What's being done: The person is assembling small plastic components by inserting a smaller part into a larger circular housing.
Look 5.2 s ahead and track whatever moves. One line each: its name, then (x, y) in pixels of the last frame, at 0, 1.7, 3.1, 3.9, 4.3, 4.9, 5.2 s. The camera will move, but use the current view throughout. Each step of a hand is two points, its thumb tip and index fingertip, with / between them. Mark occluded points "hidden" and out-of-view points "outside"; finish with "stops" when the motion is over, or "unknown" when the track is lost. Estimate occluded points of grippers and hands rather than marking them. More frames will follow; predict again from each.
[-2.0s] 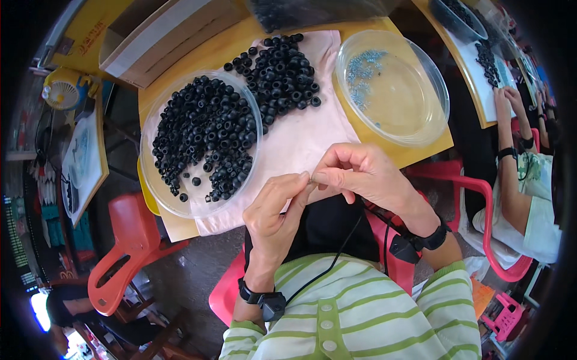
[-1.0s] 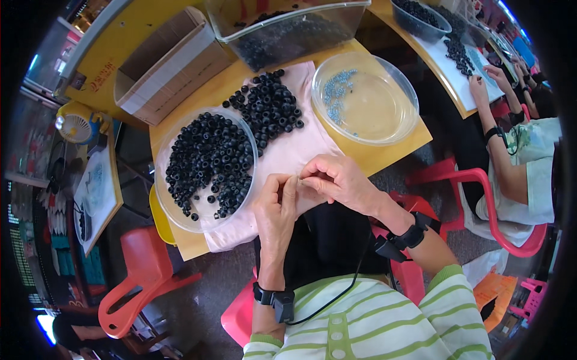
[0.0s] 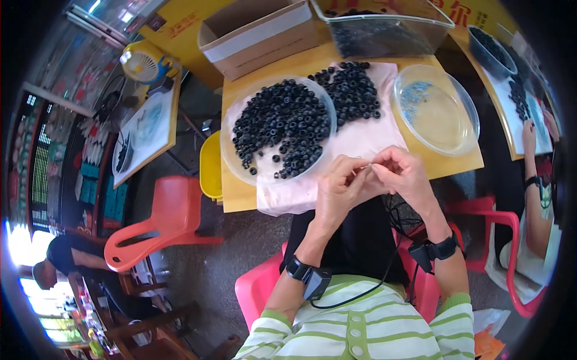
black round housing: hidden (343, 180) (319, 230) (333, 209) (358, 164) (368, 166) (367, 163)
small black plastic insert: hidden hidden hidden (303, 151) (373, 144) (372, 156) (370, 157)
small metal spring: (370, 166) (359, 179) (320, 231) (334, 210) (358, 165) hidden hidden
left hand: (366, 171)/(365, 163) (338, 186)/(335, 167) (310, 241)/(314, 221) (326, 215)/(329, 202) (353, 169)/(354, 162) (363, 172)/(362, 162) (361, 169)/(363, 164)
right hand: (376, 167)/(375, 167) (370, 189)/(371, 170) (291, 176)/(283, 171) (312, 157)/(307, 148) (378, 146)/(374, 134) (377, 157)/(374, 151) (380, 171)/(374, 151)

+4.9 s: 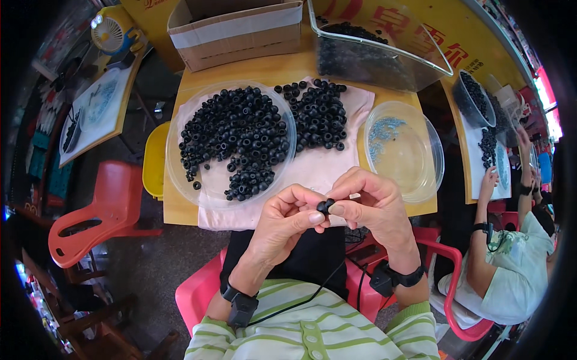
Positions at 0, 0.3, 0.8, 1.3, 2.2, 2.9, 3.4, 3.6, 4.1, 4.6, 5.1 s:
black round housing: (323, 208) (323, 206) (325, 211) (397, 35) hidden hidden hidden hidden hidden hidden hidden
black round housing: hidden hidden hidden hidden hidden (303, 223) (301, 220) (291, 213) (267, 227) (272, 236) (309, 221)
small black plastic insert: hidden hidden hidden hidden hidden hidden hidden hidden hidden (236, 161) (327, 198)
small metal spring: (311, 190) (311, 190) (311, 190) (311, 190) hidden (324, 223) (306, 221) (295, 223) (266, 228) (272, 237) (311, 222)
left hand: (317, 214)/(316, 202) (315, 211)/(318, 205) (316, 214)/(319, 207) (225, 171)/(224, 167) (232, 173)/(226, 166) (295, 230)/(299, 215) (294, 226)/(299, 212) (282, 219)/(287, 205) (260, 235)/(264, 220) (267, 241)/(267, 229) (306, 227)/(309, 217)
right hand: (336, 206)/(333, 197) (334, 216)/(333, 197) (327, 217)/(330, 207) (395, 39)/(403, 38) (322, 202)/(315, 195) (332, 227)/(330, 218) (315, 227)/(313, 214) (301, 229)/(292, 210) (243, 167)/(245, 164) (247, 164)/(247, 159) (332, 203)/(329, 194)

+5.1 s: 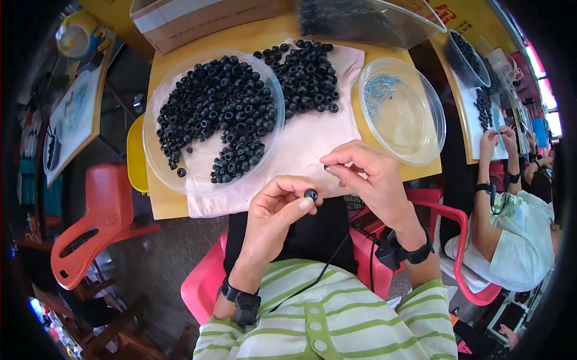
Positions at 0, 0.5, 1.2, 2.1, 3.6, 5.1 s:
black round housing: (310, 194) (328, 181) (330, 183) (340, 192) hidden hidden
small black plastic insert: (326, 166) (338, 178) (341, 176) hidden hidden hidden
left hand: (307, 201)/(309, 190) (321, 186)/(326, 174) (324, 192)/(325, 178) (330, 197)/(328, 189) (219, 165)/(221, 152) (271, 205)/(279, 182)
right hand: (333, 171)/(328, 162) (346, 178)/(342, 169) (348, 182)/(346, 174) (344, 196)/(345, 180) (379, 126)/(381, 120) (300, 211)/(282, 198)

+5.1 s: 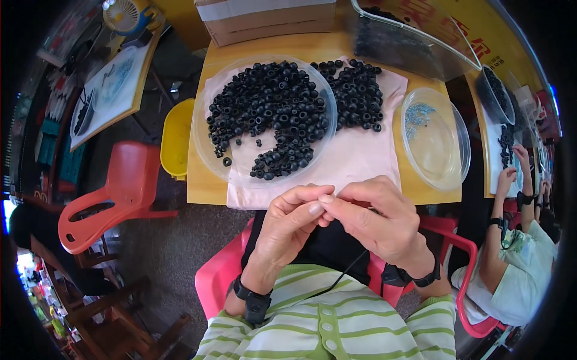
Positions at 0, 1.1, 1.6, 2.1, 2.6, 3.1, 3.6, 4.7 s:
black round housing: hidden (290, 207) (350, 198) (355, 204) (354, 196) (355, 196) (350, 199) hidden
small black plastic insert: (259, 142) (270, 140) (370, 191) (368, 200) (365, 193) (364, 191) hidden hidden
small metal spring: hidden (291, 207) (351, 198) hidden hidden hidden hidden hidden
left hand: (315, 205)/(325, 186) (281, 212)/(288, 195) (342, 205)/(342, 188) (350, 211)/(349, 195) (348, 204)/(348, 191) (348, 202)/(350, 188) (344, 204)/(344, 192) (275, 150)/(278, 138)
right hand: (341, 214)/(333, 198) (277, 147)/(279, 140) (374, 195)/(373, 187) (372, 204)/(373, 195) (370, 200)/(373, 189) (366, 206)/(371, 189) (358, 202)/(363, 193) (408, 147)/(411, 141)

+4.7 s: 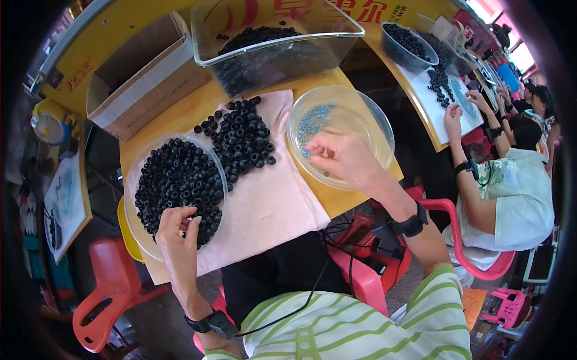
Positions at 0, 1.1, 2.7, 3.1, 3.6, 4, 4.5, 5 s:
black round housing: hidden (275, 231) (218, 261) (202, 274) (211, 274) (237, 268) (251, 263) (254, 247)
small black plastic insert: (166, 226) (166, 226) (166, 226) (166, 226) (216, 217) (264, 208) (261, 219) (259, 233)
small metal spring: hidden hidden hidden (203, 274) (212, 274) (238, 268) (252, 264) (254, 247)
left hand: (197, 221)/(193, 209) (266, 234)/(272, 224) (209, 264)/(216, 256) (196, 278)/(199, 268) (205, 279)/(207, 268) (230, 274)/(232, 264) (245, 266)/(247, 260) (246, 253)/(250, 243)
right hand: (314, 159)/(315, 151) (321, 160)/(321, 157) (199, 254)/(200, 249) (173, 221)/(174, 217) (185, 224)/(184, 220) (275, 210)/(273, 203) (279, 213)/(274, 208) (269, 232)/(263, 227)

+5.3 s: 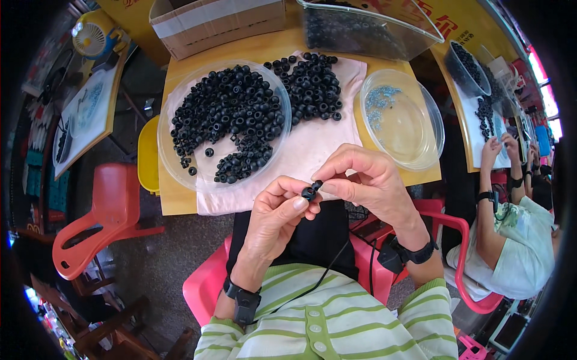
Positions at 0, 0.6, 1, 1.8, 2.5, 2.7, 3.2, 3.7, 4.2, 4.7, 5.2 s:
black round housing: (308, 193) (310, 193) (313, 191) (324, 195) (380, 16) hidden hidden hidden hidden hidden hidden
left hand: (298, 200)/(304, 187) (301, 199)/(306, 188) (305, 198)/(308, 189) (316, 200)/(317, 194) (223, 164)/(224, 153) (198, 158)/(197, 153) (209, 164)/(209, 155) (223, 167)/(221, 151) (319, 178)/(324, 168) stops
right hand: (328, 188)/(320, 178) (324, 193)/(319, 182) (326, 189)/(326, 182) (335, 200)/(336, 188) (383, 23)/(387, 17) (383, 6)/(390, 6) (393, 119)/(395, 118) (380, 133)/(383, 126) (343, 172)/(336, 164) (331, 169)/(327, 173) (335, 166)/(332, 173)

